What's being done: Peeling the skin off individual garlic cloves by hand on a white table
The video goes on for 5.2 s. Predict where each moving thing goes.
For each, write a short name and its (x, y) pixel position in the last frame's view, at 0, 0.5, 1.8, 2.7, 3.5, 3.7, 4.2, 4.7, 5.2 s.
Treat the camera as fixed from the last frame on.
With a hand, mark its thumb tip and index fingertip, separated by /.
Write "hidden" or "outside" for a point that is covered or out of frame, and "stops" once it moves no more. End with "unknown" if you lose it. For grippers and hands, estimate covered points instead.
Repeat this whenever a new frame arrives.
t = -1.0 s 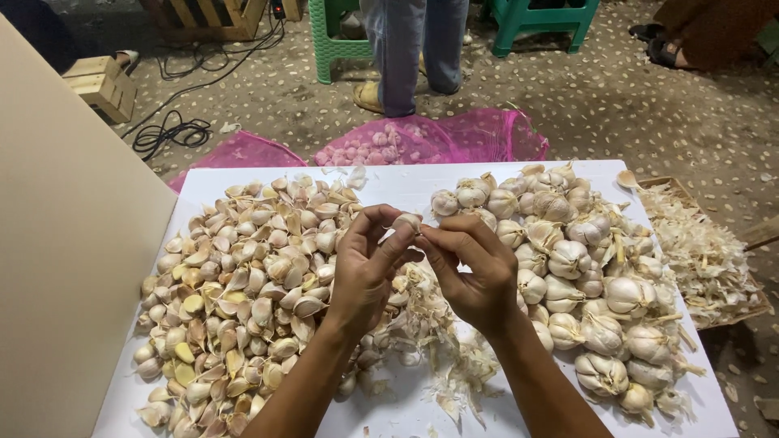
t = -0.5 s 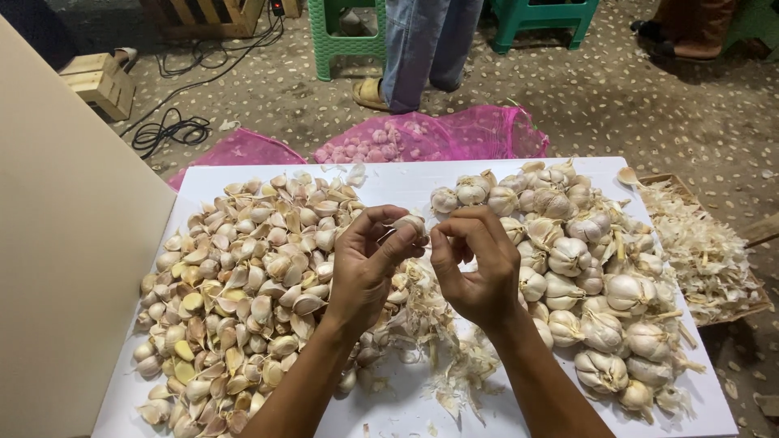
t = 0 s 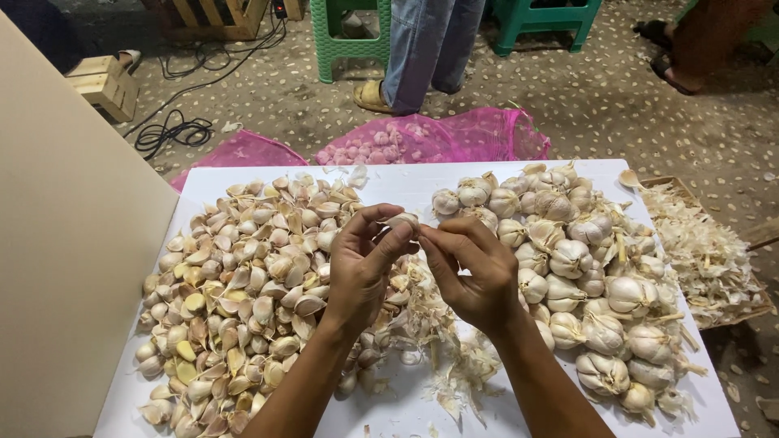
garlic clove: (404, 224) (410, 226) (405, 235) (401, 247) (377, 231) (295, 193) hidden hidden hidden
whole garlic bulb: (446, 202) (446, 202) (446, 202) (446, 202) (446, 202) (446, 202) (442, 205) (439, 208) (416, 227)
left hand: (404, 227)/(399, 211) (407, 230)/(407, 212) (391, 234)/(414, 196) (393, 238)/(414, 193) (361, 226)/(385, 203) (287, 197)/(287, 188) (306, 207)/(293, 205) (390, 227)/(386, 208) (415, 241)/(413, 199)
right hand: (420, 236)/(417, 230) (439, 231)/(434, 222) (423, 244)/(428, 222) (420, 240)/(414, 238) (460, 224)/(449, 242) (498, 188)/(505, 207) (448, 224)/(434, 192) (429, 228)/(425, 191) (409, 249)/(421, 209)

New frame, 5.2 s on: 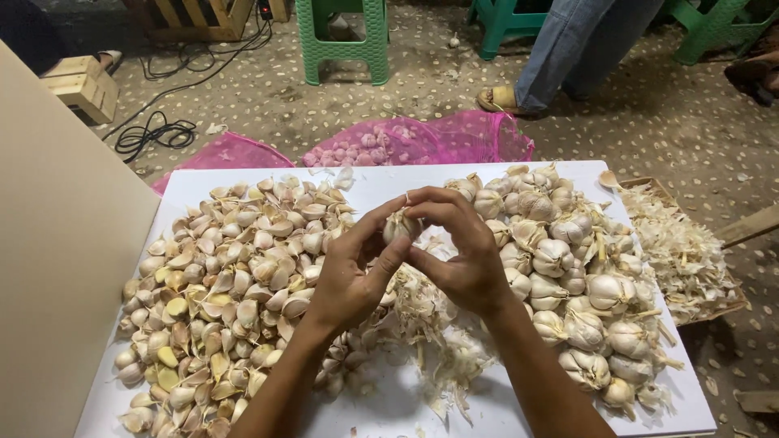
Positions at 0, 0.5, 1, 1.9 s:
whole garlic bulb: (402, 226) (396, 236) (382, 260) (431, 231)
left hand: (401, 241)/(400, 199) (367, 245)/(405, 201) (364, 260)/(389, 238) (379, 226)/(400, 224)
right hand: (396, 249)/(407, 209) (394, 251)/(391, 219) (390, 271)/(379, 248) (449, 223)/(400, 207)

